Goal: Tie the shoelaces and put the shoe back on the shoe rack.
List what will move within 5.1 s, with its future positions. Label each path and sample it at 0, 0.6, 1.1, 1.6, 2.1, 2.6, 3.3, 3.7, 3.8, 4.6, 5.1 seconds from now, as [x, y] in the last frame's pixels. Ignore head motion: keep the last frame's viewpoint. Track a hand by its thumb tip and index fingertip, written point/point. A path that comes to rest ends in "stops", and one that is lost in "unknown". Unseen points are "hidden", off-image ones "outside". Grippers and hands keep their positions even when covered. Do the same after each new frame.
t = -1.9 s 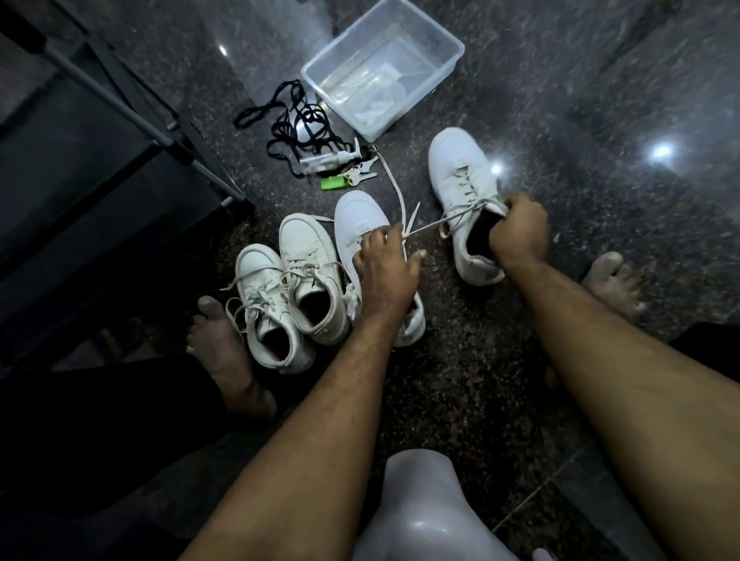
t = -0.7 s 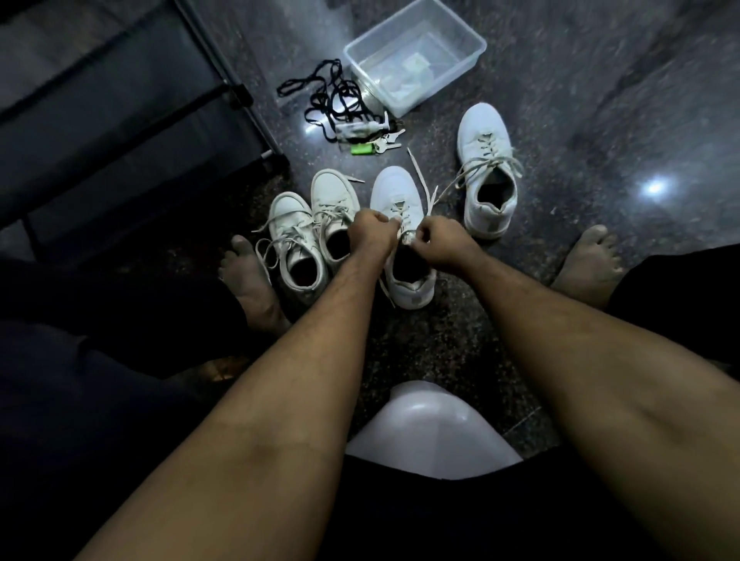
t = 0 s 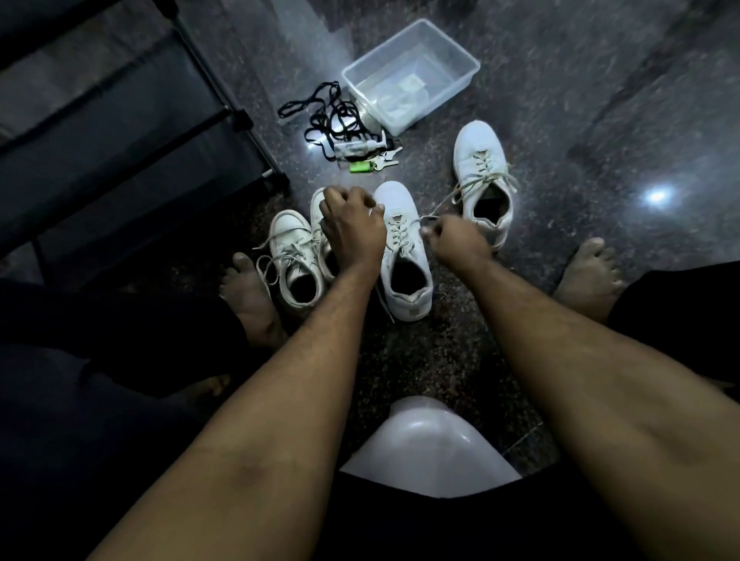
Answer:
white sneaker: [402, 250] [401, 248] [407, 250] [412, 262] [405, 252] [407, 248] [406, 236] stops
left hand: [381, 208]/[372, 207] [401, 208]/[391, 236] [392, 217]/[407, 221] [423, 231]/[423, 240] [394, 226]/[412, 232] [401, 230]/[406, 211] [396, 230]/[405, 228] [409, 233]/[402, 232] [410, 222]/[399, 236] [368, 211]/[348, 185] [395, 205]/[398, 229]
right hand: [424, 229]/[434, 237] [412, 210]/[405, 220] [423, 224]/[418, 236] [395, 195]/[397, 209] [403, 231]/[395, 209] [411, 209]/[408, 204] [421, 224]/[417, 222] [421, 228]/[416, 229] [420, 224]/[419, 227] [457, 224]/[455, 219] [434, 214]/[431, 241]

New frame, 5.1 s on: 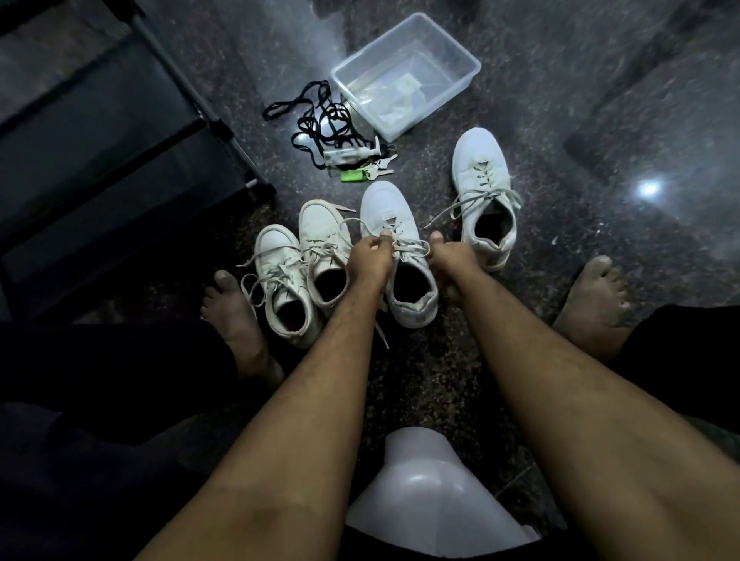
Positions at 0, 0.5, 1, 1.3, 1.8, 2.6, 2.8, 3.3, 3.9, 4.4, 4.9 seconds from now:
white sneaker: [400, 253] [400, 251] [400, 253] [404, 259] [409, 265] [400, 270] stops
left hand: [390, 225]/[393, 249] [385, 215]/[391, 243] [357, 215]/[364, 214] [358, 218]/[365, 228] [426, 261]/[422, 256] [400, 252]/[399, 265] [389, 254]/[392, 261] [403, 254]/[393, 256] [393, 246]/[391, 259] [399, 269]/[399, 284] [391, 274]/[391, 288]
right hand: [432, 233]/[429, 260] [432, 197]/[419, 209] [433, 171]/[419, 187] [421, 214]/[420, 226] [413, 204]/[412, 218] [400, 249]/[398, 244] [391, 263]/[391, 247] [403, 259]/[407, 256] [443, 259]/[447, 260] [476, 206]/[463, 210] [457, 222]/[444, 212]

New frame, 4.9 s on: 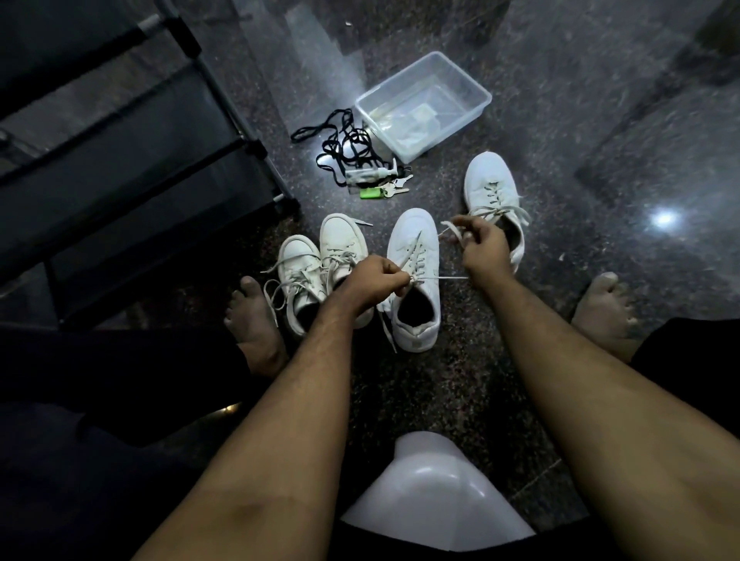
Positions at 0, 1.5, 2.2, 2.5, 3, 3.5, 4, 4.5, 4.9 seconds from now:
left hand: [405, 279]/[405, 293] [407, 246]/[408, 263] [413, 286]/[411, 276] [411, 288]/[407, 278] [411, 289]/[405, 282] [408, 285]/[403, 285] [393, 251]/[385, 255] [390, 251]/[389, 254] [417, 294]/[396, 279]
right hand: [467, 234]/[455, 225] [429, 254]/[419, 252] [421, 261]/[417, 260] [421, 269]/[421, 262] [420, 278]/[418, 275] [417, 280]/[417, 272] [429, 288]/[432, 282] [427, 290]/[434, 284] [432, 280]/[435, 275]

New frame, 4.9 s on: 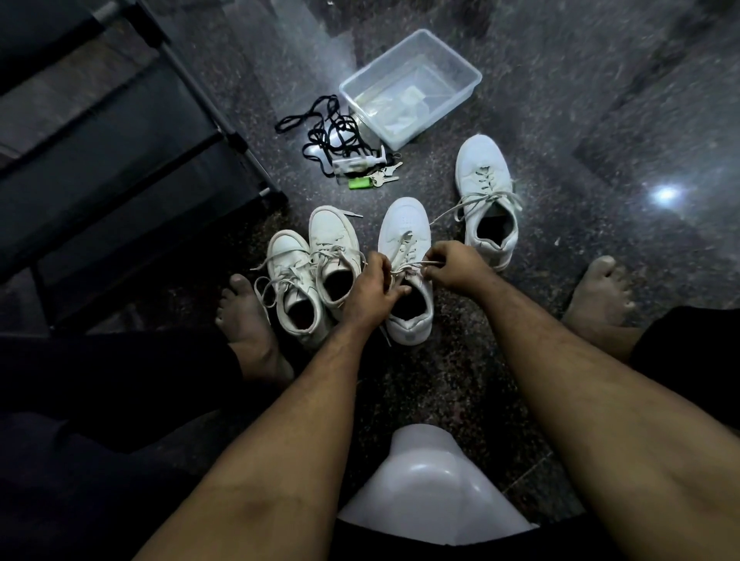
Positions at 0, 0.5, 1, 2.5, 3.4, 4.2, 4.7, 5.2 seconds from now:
white sneaker: [406, 271] [405, 271] [406, 271] [406, 269] [407, 270] [407, 271] [410, 262] [414, 227]
left hand: [408, 287]/[387, 272] [398, 276]/[390, 265] [388, 275]/[384, 276] [390, 283]/[380, 292] [390, 289]/[384, 291] [405, 273]/[400, 269] [405, 262]/[396, 265] [410, 237]/[406, 221]
right hand: [424, 272]/[427, 266] [427, 267]/[431, 265] [451, 263]/[452, 265] [448, 252]/[452, 253] [479, 252]/[474, 245] [416, 273]/[422, 265] [423, 249]/[428, 249] [445, 235]/[444, 224]

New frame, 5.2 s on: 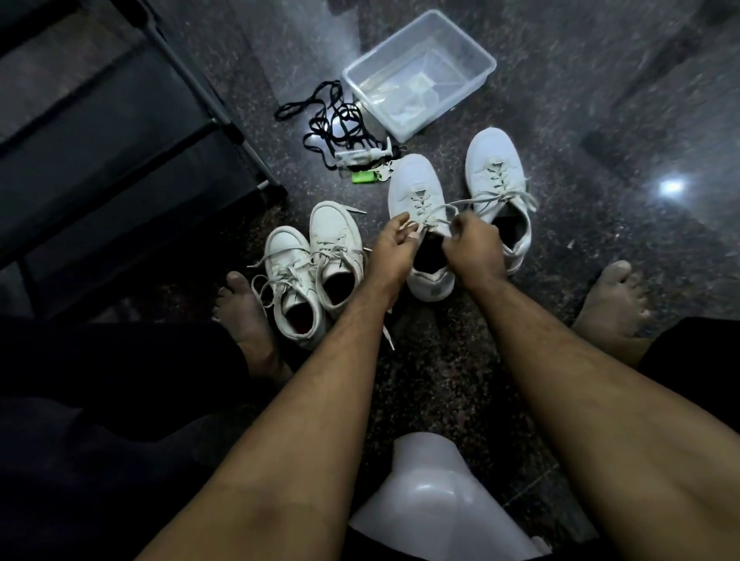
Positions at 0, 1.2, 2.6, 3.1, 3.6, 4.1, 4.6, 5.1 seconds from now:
left hand: [417, 238]/[413, 221] [315, 255]/[310, 253] [308, 254]/[294, 247] [325, 241]/[329, 246] [296, 236]/[307, 237] [333, 253]/[332, 248] [346, 242]/[349, 257] [318, 250]/[330, 255]
right hand: [454, 237]/[453, 225] [345, 263]/[363, 269] [346, 230]/[338, 240] [362, 230]/[352, 233] [387, 225]/[383, 235] [384, 225]/[382, 230] [325, 188]/[320, 199] [331, 255]/[328, 247]

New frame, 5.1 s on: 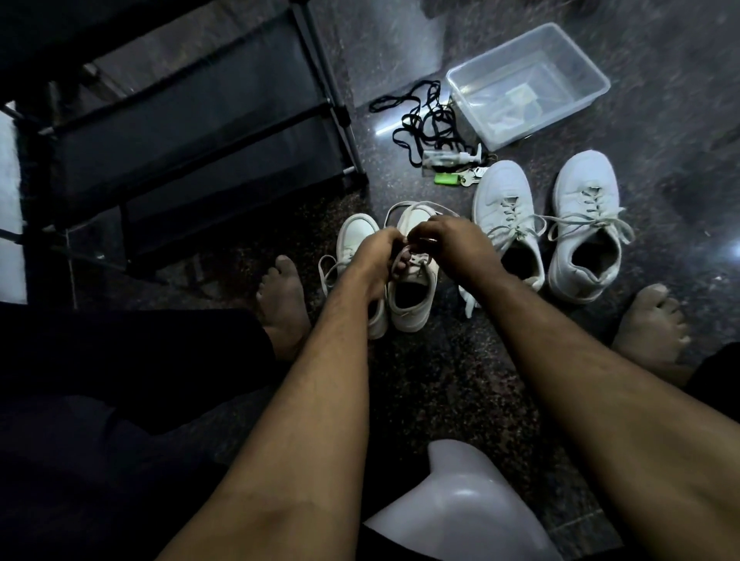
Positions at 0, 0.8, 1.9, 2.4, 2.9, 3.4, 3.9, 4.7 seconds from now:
left hand: [400, 241]/[412, 248] [389, 204]/[387, 226] [423, 238]/[421, 254] [404, 236]/[415, 247] [394, 229]/[402, 230] [425, 250]/[425, 250] [413, 245]/[417, 252] [414, 262]/[414, 250]
right hand: [411, 247]/[409, 240] [455, 249]/[461, 246] [426, 248]/[427, 262] [409, 256]/[422, 266] [437, 213]/[434, 211] [451, 216]/[449, 220] [407, 240]/[409, 228] [418, 250]/[418, 256]

